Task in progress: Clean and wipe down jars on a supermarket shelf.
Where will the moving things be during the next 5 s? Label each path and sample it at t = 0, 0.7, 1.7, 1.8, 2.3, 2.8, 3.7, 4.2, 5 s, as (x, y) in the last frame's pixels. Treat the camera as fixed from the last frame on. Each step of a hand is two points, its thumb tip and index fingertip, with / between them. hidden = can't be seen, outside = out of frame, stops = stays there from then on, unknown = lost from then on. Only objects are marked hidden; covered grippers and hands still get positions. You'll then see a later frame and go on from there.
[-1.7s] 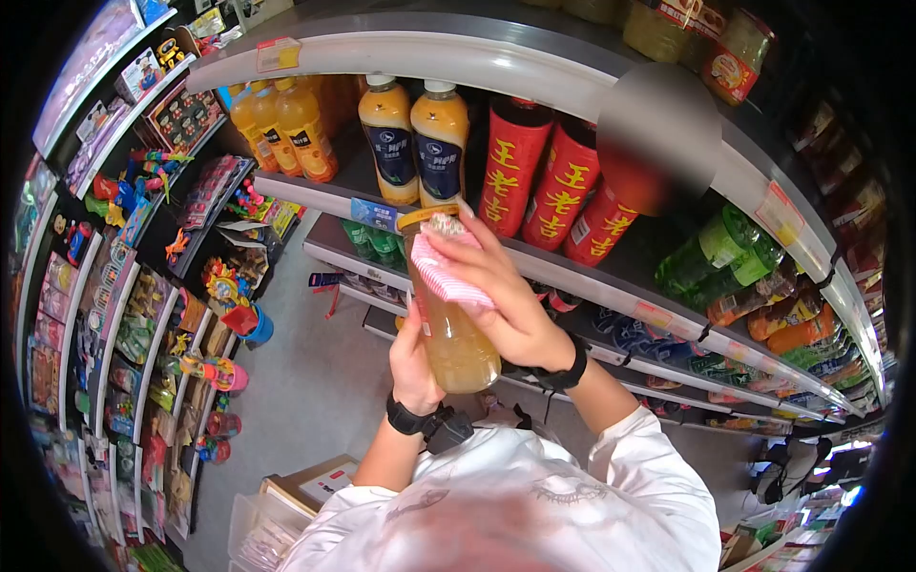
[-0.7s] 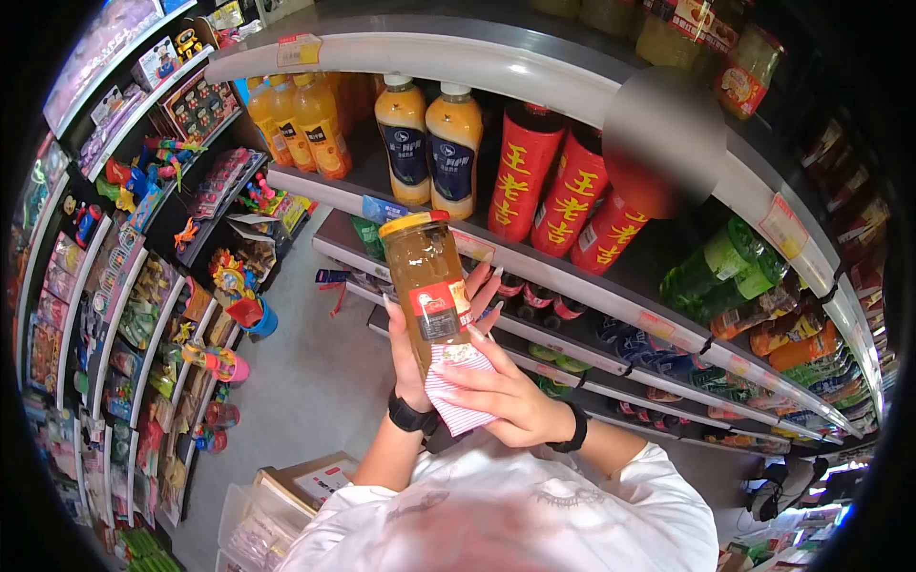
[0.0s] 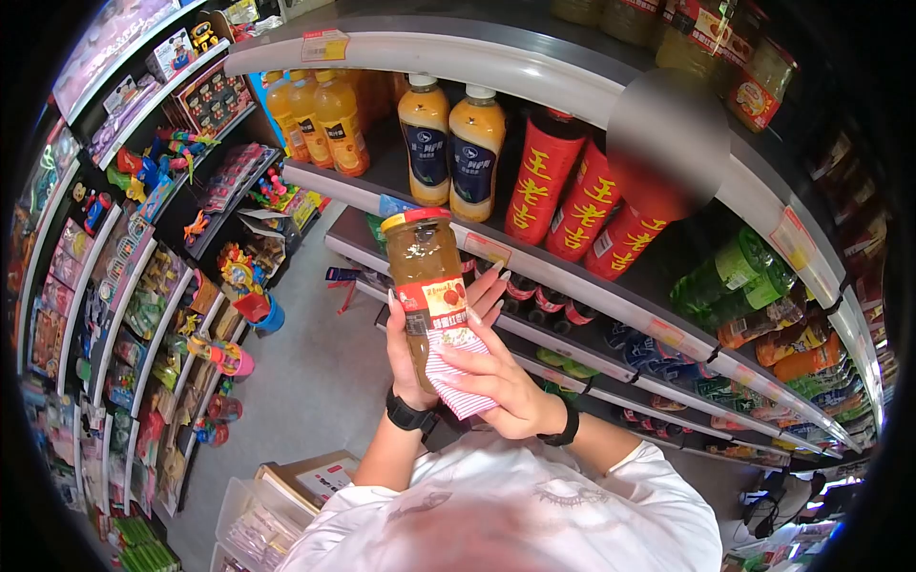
glass honey tea jar with red and yellow lid: (429, 290) (436, 287) (477, 350) (472, 347) (511, 367) (489, 339) (512, 340) (476, 324) (311, 414)
pink striped cloth: (458, 375) (463, 378) (547, 348) (541, 363) (603, 294) (525, 330) (546, 307) (576, 264) (315, 344)
left hand: (382, 299)/(463, 261) (390, 302)/(460, 250) (492, 416)/(484, 322) (495, 416)/(479, 323) (509, 413)/(481, 319) (516, 381)/(486, 291) (530, 388)/(506, 295) (500, 381)/(467, 297) (356, 433)/(303, 393)
right hand: (472, 398)/(447, 377) (477, 401)/(452, 380) (545, 379)/(518, 319) (540, 385)/(511, 329) (628, 336)/(599, 273) (549, 368)/(530, 327) (573, 328)/(550, 300) (628, 257)/(602, 219) (323, 315)/(301, 311)

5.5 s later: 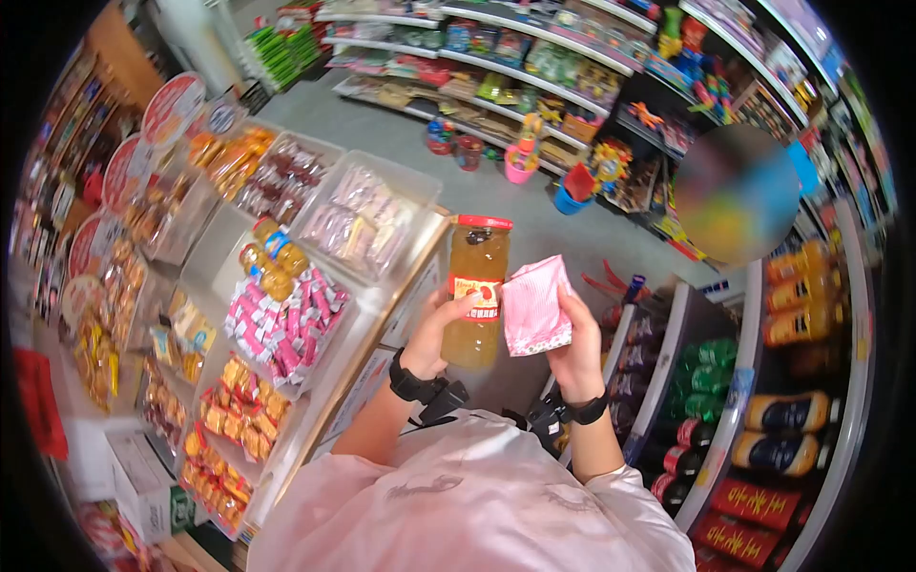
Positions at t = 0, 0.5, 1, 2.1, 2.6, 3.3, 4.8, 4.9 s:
glass honey tea jar with red and yellow lid: (477, 290) (303, 229) (225, 274) (238, 281) (213, 248) hidden hidden hidden
pink striped cloth: (535, 305) (357, 254) (265, 301) (274, 299) (435, 215) (719, 485) hidden hidden
left hand: (474, 297)/(484, 274) (317, 243)/(308, 227) (232, 285)/(234, 281) (242, 284)/(231, 291) (235, 223)/(234, 213) (732, 303)/(741, 300) unknown
right hand: (566, 287)/(544, 271) (366, 231)/(354, 229) (259, 285)/(253, 286) (268, 288)/(265, 290) (446, 199)/(437, 196) (730, 506)/(742, 479) unknown

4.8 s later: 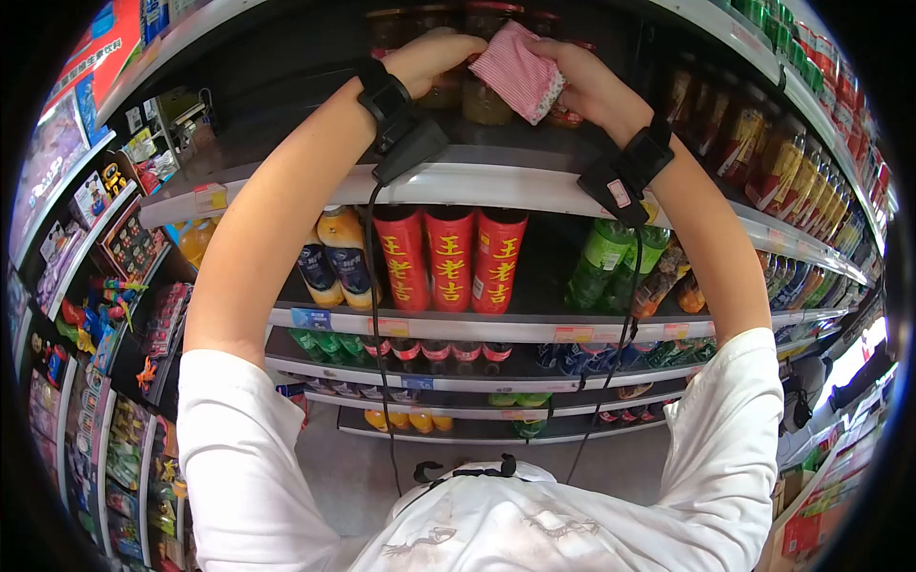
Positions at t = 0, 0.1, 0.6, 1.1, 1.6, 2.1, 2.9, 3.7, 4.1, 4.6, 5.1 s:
pink striped cloth: (518, 71) (517, 73) (488, 92) (363, 232) (319, 447) (294, 341) (281, 397) (296, 388) (345, 469) (313, 382) (315, 426)
glass honey tea jar with red and yellow lid: (490, 69) (487, 69) (444, 48) (313, 116) (284, 377) (315, 421) (332, 427) (352, 423) (337, 419) (356, 422) (348, 428)
left hand: (489, 45)/(492, 52) (485, 49)/(488, 53) (453, 59)/(461, 36) (340, 180)/(312, 109) (291, 408)/(270, 356) (265, 423)/(294, 387) (271, 422)/(296, 387) (303, 422)/(325, 400) (295, 416)/(333, 400) (317, 416)/(336, 393) (300, 423)/(326, 391)
right hand: (523, 39)/(507, 44) (519, 39)/(503, 43) (499, 50)/(476, 54) (411, 231)/(368, 190) (336, 438)/(319, 426) (314, 353)/(291, 334) (319, 413)/(277, 406) (329, 403)/(291, 396) (374, 477)/(334, 473) (343, 401)/(312, 392) (348, 440)/(310, 432)

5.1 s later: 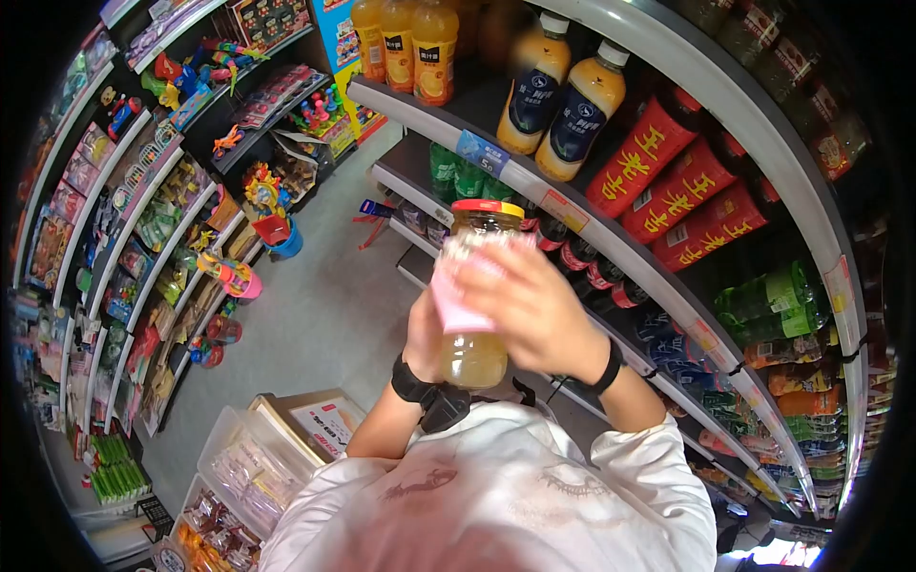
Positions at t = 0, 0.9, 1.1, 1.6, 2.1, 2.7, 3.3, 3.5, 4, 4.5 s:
pink striped cloth: (469, 286) (443, 266) (440, 329) (430, 262) (461, 252) (538, 264) (511, 285) (541, 241) (418, 282) (346, 326)
glass honey tea jar with red and yellow lid: (478, 297) (470, 299) (455, 273) (460, 305) (477, 306) (425, 259) (433, 262) (462, 264) (411, 299) (363, 343)
left hand: (435, 268)/(487, 245) (426, 273)/(464, 248) (414, 256)/(468, 237) (420, 268)/(460, 242) (413, 251)/(465, 237) (399, 252)/(431, 220) (487, 279)/(448, 232) (484, 284)/(434, 235) (436, 309)/(383, 267) (397, 351)/(324, 329)
right hand: (497, 322)/(463, 292) (474, 301)/(435, 270) (465, 357)/(428, 333) (461, 301)/(421, 271) (482, 293)/(456, 270) (563, 260)/(544, 242) (537, 266)/(515, 259) (555, 242)/(536, 217) (447, 307)/(413, 284) (390, 347)/(344, 342)

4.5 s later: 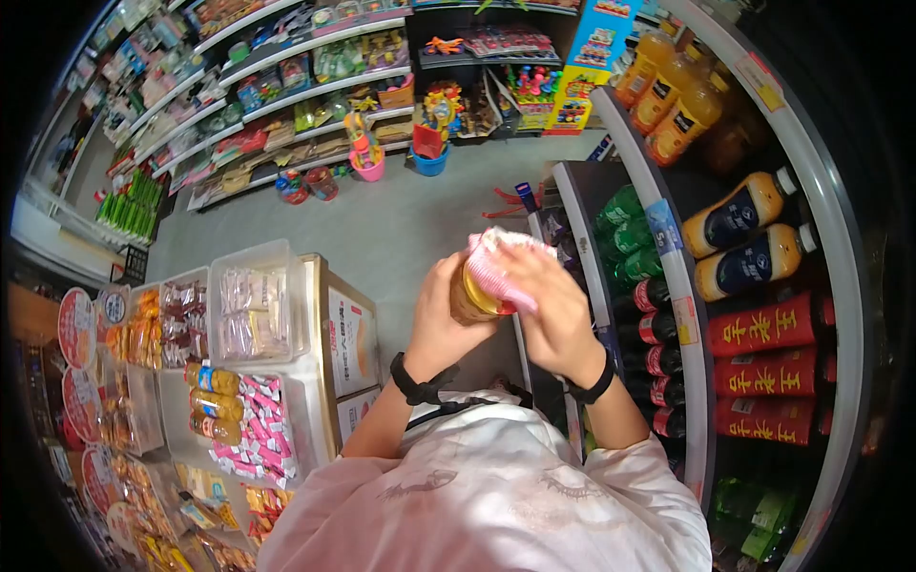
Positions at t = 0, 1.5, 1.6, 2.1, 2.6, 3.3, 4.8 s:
pink striped cloth: (504, 267) (175, 398) (169, 403) (209, 452) (224, 447) (217, 390) (753, 461)
glass honey tea jar with red and yellow lid: (479, 290) (203, 394) (183, 412) (197, 467) (200, 450) (203, 452) hidden
left hand: (501, 319)/(464, 253) (214, 399)/(183, 395) (195, 412)/(174, 420) (188, 458)/(194, 471) (194, 438)/(201, 461) (196, 450)/(192, 458) (497, 347)/(485, 336)
right hand: (520, 313)/(497, 278) (182, 396)/(170, 394) (171, 401)/(165, 402) (200, 448)/(207, 454) (217, 445)/(222, 448) (208, 383)/(212, 389) (756, 487)/(769, 450)

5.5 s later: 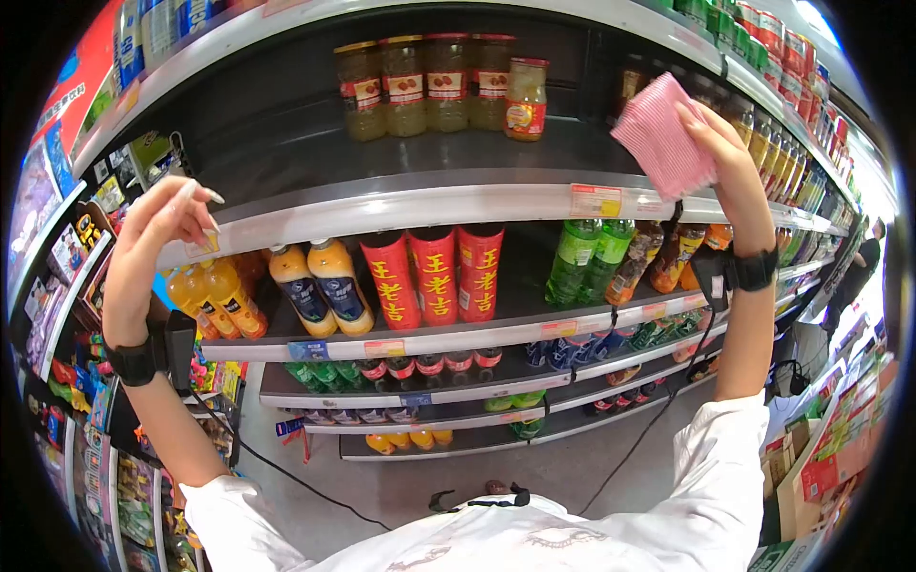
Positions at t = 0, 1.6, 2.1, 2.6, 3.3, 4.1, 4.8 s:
pink striped cloth: (667, 136) (735, 111) (544, 93) (411, 114) (369, 79) (404, 93) (487, 110)
left hand: (182, 197)/(204, 205) (212, 35)/(233, 42) unknown
right hand: (688, 113)/(665, 100) (756, 44)/(727, 1) unknown

